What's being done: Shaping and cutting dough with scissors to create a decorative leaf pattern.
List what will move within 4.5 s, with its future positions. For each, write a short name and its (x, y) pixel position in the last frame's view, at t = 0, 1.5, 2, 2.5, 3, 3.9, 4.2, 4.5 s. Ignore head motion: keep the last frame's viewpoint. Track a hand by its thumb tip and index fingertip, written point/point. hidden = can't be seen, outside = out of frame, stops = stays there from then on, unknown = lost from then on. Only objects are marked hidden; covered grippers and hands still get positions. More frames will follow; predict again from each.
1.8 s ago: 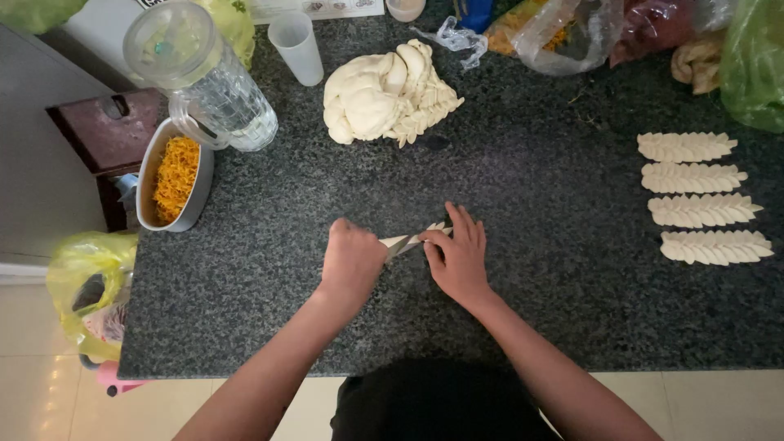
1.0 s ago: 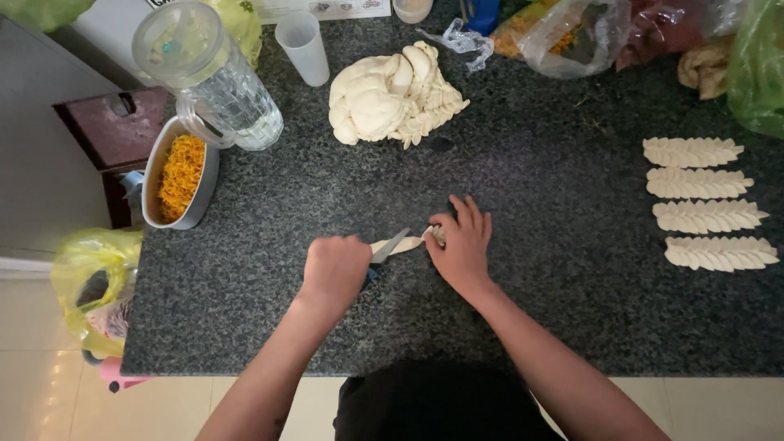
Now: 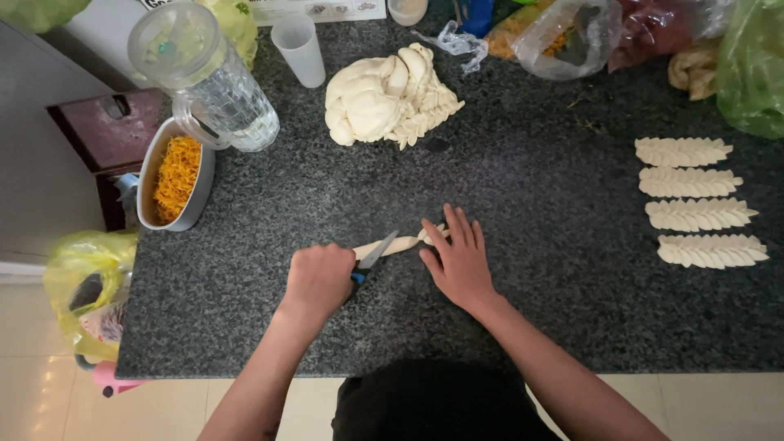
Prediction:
blue-handled scissors: (365, 263) (387, 254) (393, 255) (392, 263) (394, 264) (369, 260) (379, 256) (382, 255)
left hand: (334, 267)/(337, 274) (361, 252)/(358, 260) (367, 258)/(370, 271) (363, 261)/(360, 275) (362, 263)/(364, 277) (347, 252)/(344, 248) (358, 248)/(352, 249) (357, 249)/(352, 254)
right hand: (421, 248)/(422, 221) (427, 241)/(419, 237) (412, 248)/(411, 237) (427, 244)/(434, 242) (429, 242)/(439, 242) (433, 239)/(421, 230) (424, 242)/(414, 239) (423, 241)/(414, 237)

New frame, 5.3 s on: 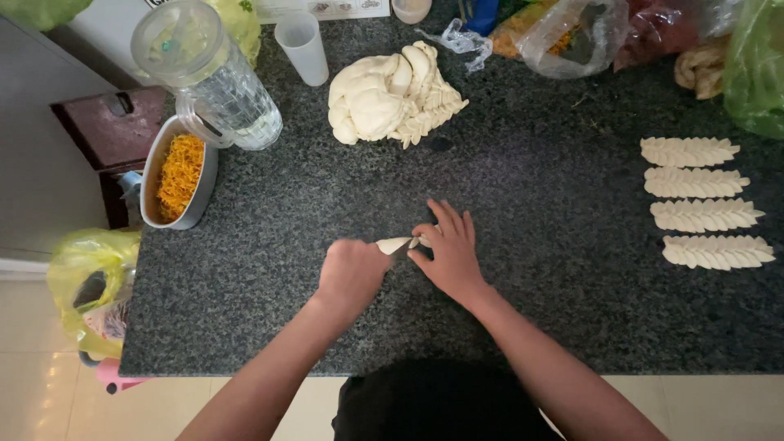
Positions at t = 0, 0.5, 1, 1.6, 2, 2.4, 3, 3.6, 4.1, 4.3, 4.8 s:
blue-handled scissors: (394, 256) (369, 261) (366, 263) (360, 260) (376, 256) (378, 254) (385, 257) (384, 262) (386, 269) (387, 270) (360, 261)
left hand: (367, 263)/(366, 275) (337, 264)/(346, 274) (334, 265)/(341, 276) (335, 250)/(338, 251) (354, 245)/(354, 246) (349, 248)/(346, 257) (353, 262)/(358, 274) (353, 266)/(357, 277) (353, 264)/(354, 283) (352, 270)/(360, 281) (340, 245)/(337, 248)
right hand: (409, 251)/(415, 233) (417, 231)/(423, 217) (415, 251)/(411, 227) (432, 242)/(423, 221) (421, 243)/(413, 236) (418, 245)/(410, 238) (406, 246)/(407, 238) (418, 250)/(426, 244) (424, 245)/(435, 246) (430, 246)/(442, 244) (422, 238)/(413, 234)

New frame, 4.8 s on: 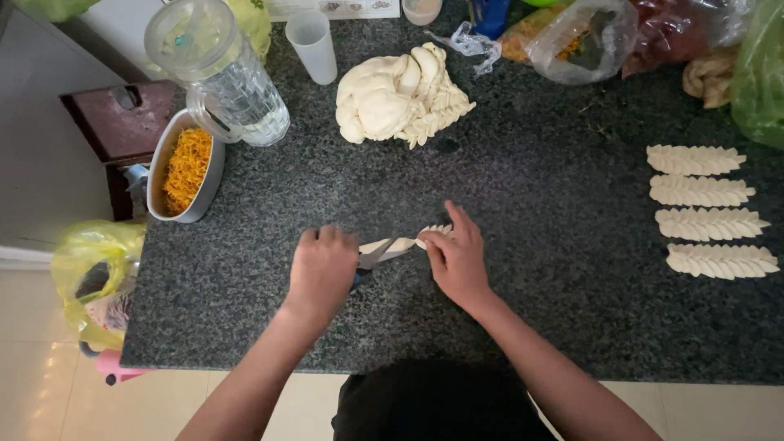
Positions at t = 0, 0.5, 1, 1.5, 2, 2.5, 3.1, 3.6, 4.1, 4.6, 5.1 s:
blue-handled scissors: (366, 261) (378, 257) (388, 258) (365, 266) (358, 266) (355, 267) (366, 262) (376, 258) (384, 260) (381, 270) (380, 273)
left hand: (347, 245)/(343, 248) (348, 249)/(349, 252) (359, 259)/(362, 271) (335, 266)/(341, 277) (328, 267)/(333, 275) (326, 273)/(328, 277) (346, 257)/(341, 248) (348, 253)/(344, 257) (353, 266)/(356, 275) (348, 272)/(355, 282) (347, 274)/(354, 285)
right hand: (429, 240)/(420, 236) (421, 244)/(411, 240) (406, 254)/(411, 239) (415, 236)/(422, 226) (412, 257)/(408, 231) (412, 255)/(413, 227) (417, 253)/(409, 239) (414, 253)/(405, 242) (401, 254)/(401, 244) (417, 247)/(422, 244) (419, 248)/(425, 248)

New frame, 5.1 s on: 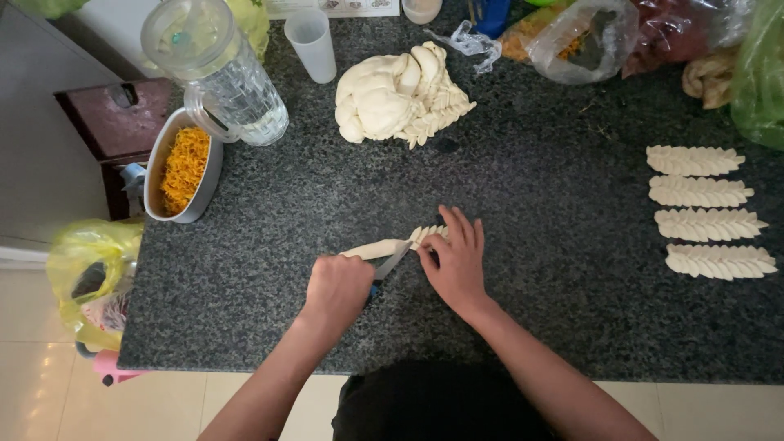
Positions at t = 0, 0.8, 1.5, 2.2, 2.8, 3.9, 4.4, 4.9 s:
blue-handled scissors: (381, 272) (381, 276) (365, 269) (363, 267) (368, 259) (365, 258) (351, 263) (350, 265)
left hand: (347, 273)/(355, 284) (346, 278)/(353, 289) (332, 272)/(339, 280) (334, 267)/(341, 271) (350, 249)/(343, 251) (332, 263)/(341, 276) (315, 265)/(324, 276) (324, 263)/(323, 277)
right hand: (420, 247)/(426, 247) (428, 250)/(441, 242) (414, 242)/(431, 218) (420, 246)/(438, 213) (413, 244)/(408, 242) (405, 240)/(410, 236) (411, 236)/(412, 213) (404, 259)/(400, 229)

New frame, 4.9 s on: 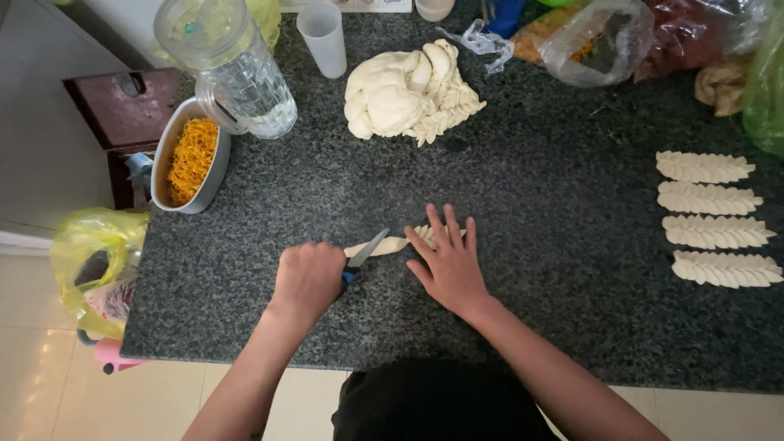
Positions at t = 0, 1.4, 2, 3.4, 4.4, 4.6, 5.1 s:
blue-handled scissors: (354, 262) (358, 262) (371, 259) (377, 270) (353, 283) (349, 298) (339, 271)
left hand: (328, 260)/(327, 273) (339, 248)/(333, 249) (345, 250)/(344, 258) (342, 269)/(349, 282) (325, 301)/(329, 281) (320, 316)/(323, 293) (317, 298)/(313, 270)
right hand: (409, 258)/(406, 228) (419, 246)/(415, 231) (413, 247)/(407, 243) (421, 246)/(430, 247) (466, 242)/(463, 222) (465, 242)/(461, 220) (460, 238)/(462, 219)

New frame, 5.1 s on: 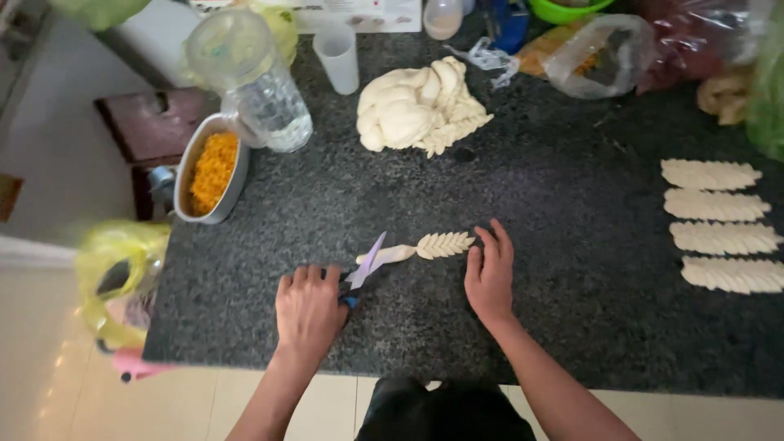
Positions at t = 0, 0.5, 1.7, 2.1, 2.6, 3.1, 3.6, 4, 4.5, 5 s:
blue-handled scissors: (356, 279) (359, 272) (388, 266) (395, 267) (360, 277) (356, 279) (354, 283) (355, 291) (369, 277) (380, 271)
left hand: (335, 305)/(332, 277) (333, 286)/(339, 260) (356, 271)/(354, 279) (365, 274)/(370, 282) (330, 274)/(339, 287) (322, 284)/(327, 293) (322, 293)/(324, 298) (322, 299)/(328, 304) (349, 266)/(348, 267) (352, 269)/(353, 275)
right hand: (474, 247)/(476, 229) (436, 257)/(433, 241) (420, 258)/(413, 251) (409, 265)/(416, 250) (421, 246)/(428, 226) (411, 267)/(412, 240) (414, 266)/(418, 238) (419, 270)/(416, 245) (424, 267)/(414, 255) (418, 268)/(409, 255)

